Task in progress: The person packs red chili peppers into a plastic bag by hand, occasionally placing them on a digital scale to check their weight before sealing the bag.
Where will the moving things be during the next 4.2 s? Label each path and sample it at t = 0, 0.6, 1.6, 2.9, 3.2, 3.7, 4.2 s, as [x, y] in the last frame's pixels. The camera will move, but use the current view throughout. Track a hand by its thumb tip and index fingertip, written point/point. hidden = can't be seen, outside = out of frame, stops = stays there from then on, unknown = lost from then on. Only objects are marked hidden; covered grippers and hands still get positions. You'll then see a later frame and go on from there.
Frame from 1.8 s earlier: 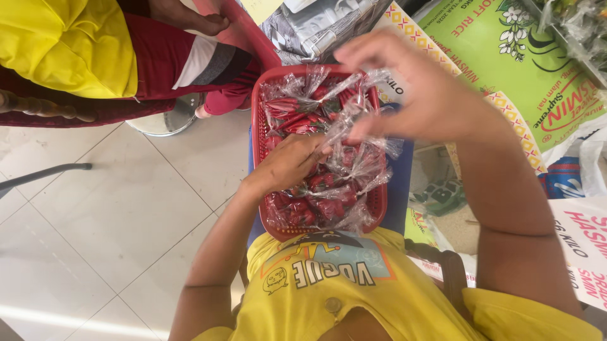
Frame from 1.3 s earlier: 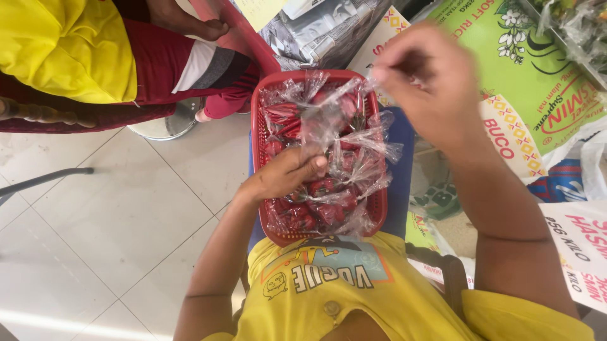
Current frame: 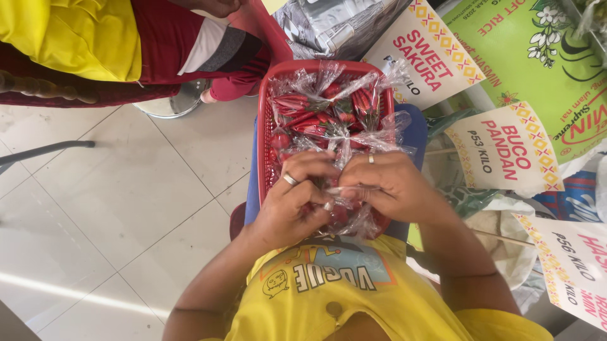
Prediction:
clear plastic bag filled with red chilies: [335, 188] [341, 166] [320, 162] [317, 173] [323, 122] [321, 102] hidden
left hand: [335, 208]/[332, 202] [339, 161]/[344, 154] [320, 154]/[320, 147] [307, 153]/[308, 150] [322, 119]/[325, 122] [339, 120]/[333, 111] [366, 54]/[365, 23]
right hand: [347, 198]/[346, 193] [372, 144]/[367, 162] [322, 150]/[328, 142] [317, 166]/[319, 162] [335, 99]/[342, 95] [341, 25]/[351, 13] outside

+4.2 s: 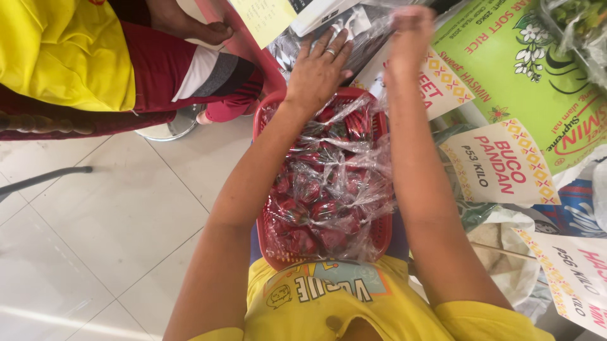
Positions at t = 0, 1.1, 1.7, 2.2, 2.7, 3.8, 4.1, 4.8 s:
empty clear plastic bag: [372, 33] [322, 142] [296, 141] [325, 167] [300, 171] [255, 161] [260, 157] [259, 174]
left hand: [352, 73]/[349, 43] [322, 140]/[305, 129] [314, 163]/[306, 166] [322, 171]/[315, 164] [298, 167]/[293, 168] [296, 184]/[292, 188] [290, 175]/[283, 179] [311, 183]/[304, 185]
right hand: [409, 9]/[404, 12] [343, 148]/[350, 146] [344, 162]/[339, 162] [336, 150]/[350, 148] [315, 172]/[306, 159] unknown

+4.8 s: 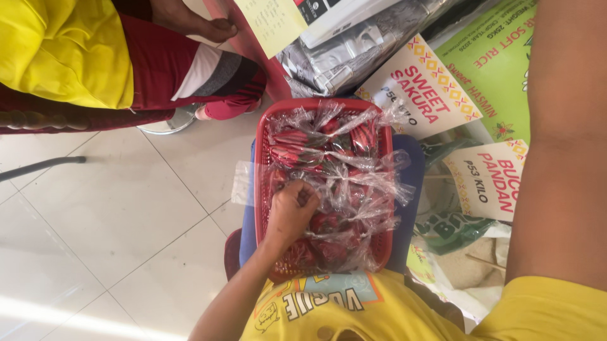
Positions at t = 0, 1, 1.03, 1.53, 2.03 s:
bunch of loose red chili peppers: hidden [388, 168] [387, 173] [395, 187] [373, 185]
left hand: [318, 196]/[312, 198] [375, 15]/[358, 19] [376, 10]/[360, 15] outside/[390, 0] [375, 53]/[374, 54]
right hand: [390, 26]/[393, 13] [392, 174]/[371, 158] [391, 180]/[372, 162] [395, 195]/[377, 178] [371, 193]/[360, 180]

